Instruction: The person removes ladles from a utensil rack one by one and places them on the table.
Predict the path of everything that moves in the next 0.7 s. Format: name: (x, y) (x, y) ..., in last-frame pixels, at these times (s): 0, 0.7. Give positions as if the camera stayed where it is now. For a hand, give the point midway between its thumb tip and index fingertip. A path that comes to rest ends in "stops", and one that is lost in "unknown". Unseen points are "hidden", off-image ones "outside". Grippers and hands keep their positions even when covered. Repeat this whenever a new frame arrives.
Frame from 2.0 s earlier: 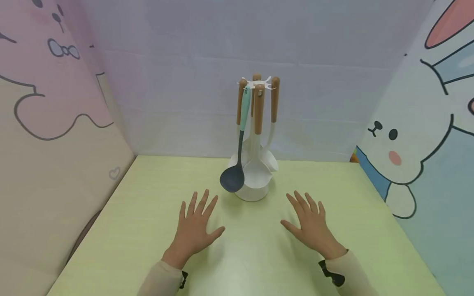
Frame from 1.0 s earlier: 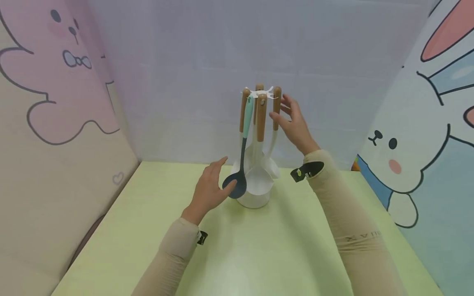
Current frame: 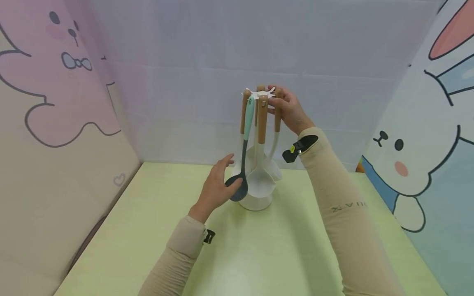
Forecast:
left hand: (236, 167) (243, 149)

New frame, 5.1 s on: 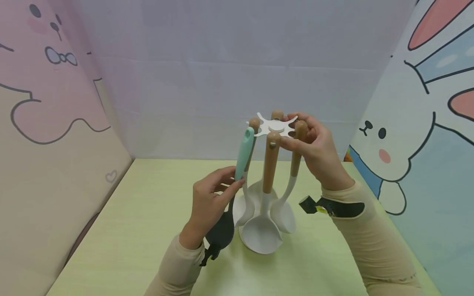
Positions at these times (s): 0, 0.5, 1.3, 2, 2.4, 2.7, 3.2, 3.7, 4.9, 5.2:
dark ladle with mint handle: (236, 190) (225, 186) (196, 186) (176, 189) (165, 196) (157, 200) (142, 207) (136, 214) (134, 221) (134, 222)
left hand: (241, 178) (231, 175) (201, 172) (181, 174) (170, 180) (161, 184) (148, 191) (141, 199) (137, 208) (138, 210)
right hand: (282, 129) (282, 129) (282, 129) (282, 129) (283, 129) (285, 128) (286, 126) (289, 122) (284, 120) (284, 120)

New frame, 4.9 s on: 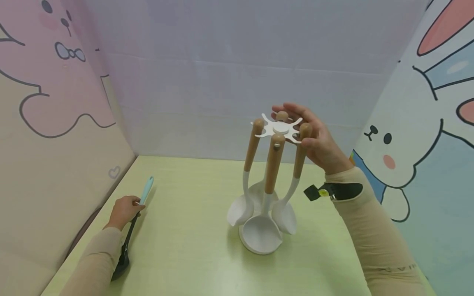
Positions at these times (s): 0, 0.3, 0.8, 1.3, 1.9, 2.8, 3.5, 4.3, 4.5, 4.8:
dark ladle with mint handle: (136, 217) (136, 219) (138, 221) (137, 222) (138, 222) (138, 223) (136, 227) stops
white ladle with wooden handle: (268, 197) (268, 197) (268, 197) (268, 197) (268, 197) (267, 196) (263, 197) (259, 197) stops
left hand: (139, 204) (140, 206) (142, 208) (142, 210) (143, 211) (143, 205) (184, 165) (224, 159) (233, 162) (247, 168)

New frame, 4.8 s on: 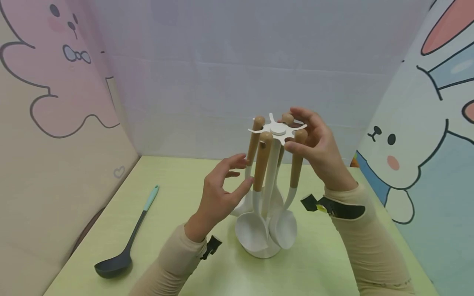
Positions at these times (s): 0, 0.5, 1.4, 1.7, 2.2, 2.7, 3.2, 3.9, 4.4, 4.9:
white ladle with wooden handle: (257, 196) (255, 194) (251, 193) (250, 193) (249, 193) (249, 192) (249, 192) (248, 190) stops
left hand: (247, 168) (259, 173) (257, 176) (256, 177) (255, 178) (256, 178) (256, 177) (254, 176) (252, 176) (250, 176)

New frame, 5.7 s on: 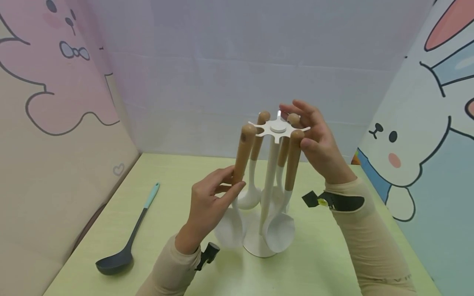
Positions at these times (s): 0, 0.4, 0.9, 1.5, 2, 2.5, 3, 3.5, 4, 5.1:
white ladle with wooden handle: (236, 189) (224, 190) (204, 188) (193, 193) (188, 200) (183, 207) (178, 213) (175, 216) (174, 218) (168, 226)
left hand: (241, 178) (229, 178) (208, 174) (196, 174) (193, 179) (189, 182) (184, 188) (182, 191) (181, 193) (175, 202)

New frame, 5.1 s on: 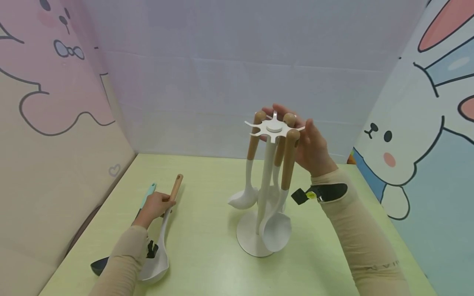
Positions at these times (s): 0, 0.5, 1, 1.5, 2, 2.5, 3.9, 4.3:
left hand: (172, 202) (170, 205) (169, 207) (169, 209) (169, 211) (169, 212) (168, 208) (171, 186)

